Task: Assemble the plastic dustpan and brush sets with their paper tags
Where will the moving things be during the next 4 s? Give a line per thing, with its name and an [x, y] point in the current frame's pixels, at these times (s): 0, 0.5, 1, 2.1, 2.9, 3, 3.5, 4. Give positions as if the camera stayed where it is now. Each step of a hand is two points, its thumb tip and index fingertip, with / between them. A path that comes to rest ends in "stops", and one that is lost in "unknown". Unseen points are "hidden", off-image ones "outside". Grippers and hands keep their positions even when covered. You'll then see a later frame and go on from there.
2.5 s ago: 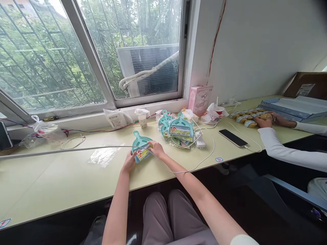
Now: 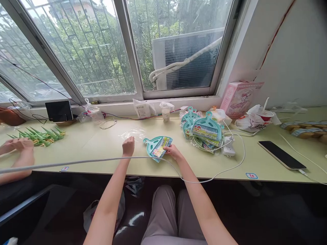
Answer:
teal dustpan and brush set with paper tag: [158, 147] [159, 145] [158, 144] [162, 137] [163, 137] [162, 136] [167, 136] [164, 140]
clear plastic packaging bag: [133, 137] [146, 129] [150, 129] [159, 132] [162, 132] [162, 131] [167, 131] [163, 135]
left hand: [134, 139]/[136, 140] [147, 140]/[151, 138] [153, 137]/[155, 137] [154, 143]/[154, 136] [159, 146]/[151, 136] [159, 146]/[151, 136] [162, 155]/[154, 141] [154, 150]/[155, 133]
right hand: [162, 147]/[162, 145] [163, 146]/[162, 144] [162, 147]/[161, 144] [167, 141]/[166, 139] [172, 139]/[171, 138] [172, 138]/[170, 137] [174, 138]/[173, 137] [170, 139]/[169, 138]

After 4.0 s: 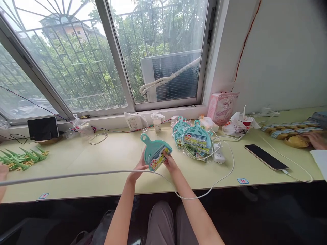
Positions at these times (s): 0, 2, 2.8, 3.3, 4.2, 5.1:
teal dustpan and brush set with paper tag: [156, 152] [157, 152] [159, 150] [162, 147] [163, 148] [161, 151]
clear plastic packaging bag: [154, 148] [155, 147] [158, 147] [162, 145] [163, 148] [160, 153]
left hand: [146, 164]/[147, 146] [136, 146]/[151, 141] [159, 163]/[155, 152] [160, 157]/[156, 154] [162, 159]/[159, 155] [160, 157]/[160, 154]
right hand: [163, 151]/[162, 149] [164, 150]/[162, 149] [165, 149]/[165, 148] [168, 148]/[168, 147] [169, 150]/[169, 151] [165, 155]/[167, 155]

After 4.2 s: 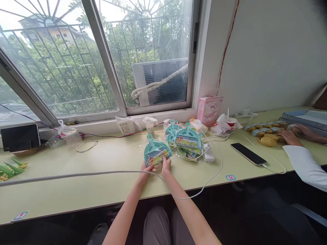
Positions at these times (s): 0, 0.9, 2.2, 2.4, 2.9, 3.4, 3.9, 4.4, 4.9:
teal dustpan and brush set with paper tag: [156, 152] [155, 155] [159, 158] [159, 159] [161, 159] [160, 156] [186, 133] [186, 137] [188, 138]
clear plastic packaging bag: [156, 152] [154, 157] [159, 159] [159, 159] [161, 159] [160, 157] [186, 134] [186, 138] [188, 139]
left hand: [156, 163]/[152, 160] [153, 161]/[154, 158] [153, 175]/[148, 156] [154, 179]/[154, 164] [154, 165]/[147, 158] [152, 166]/[149, 160] [146, 160]/[148, 160] [149, 162]/[151, 162] [153, 165]/[153, 164]
right hand: [162, 153]/[162, 155] [158, 159]/[160, 159] [172, 162]/[169, 164] [173, 161]/[170, 163] [171, 161]/[171, 160] unknown

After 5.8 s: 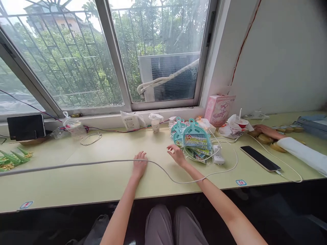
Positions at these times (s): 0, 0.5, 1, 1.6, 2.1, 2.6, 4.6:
lidded plastic drink cup: [156, 125] hidden hidden [158, 161] [157, 158] [159, 186] outside
white tissue: [156, 117] [156, 117] [157, 129] [158, 152] [156, 145] [149, 159] [148, 159]
left hand: [147, 159]/[146, 155] [138, 154]/[132, 151] [139, 153]/[133, 151] [137, 152]/[135, 144] [147, 149]/[150, 149] [139, 161]/[144, 158] [137, 155]/[139, 158]

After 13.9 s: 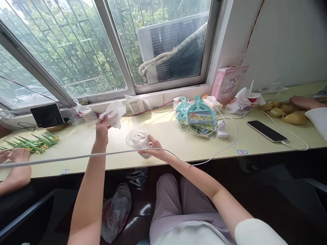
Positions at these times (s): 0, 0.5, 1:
white tissue: [115, 114] [153, 124] [154, 125]
left hand: [109, 115]/[111, 114] [147, 129]/[151, 123] [148, 128]/[151, 125]

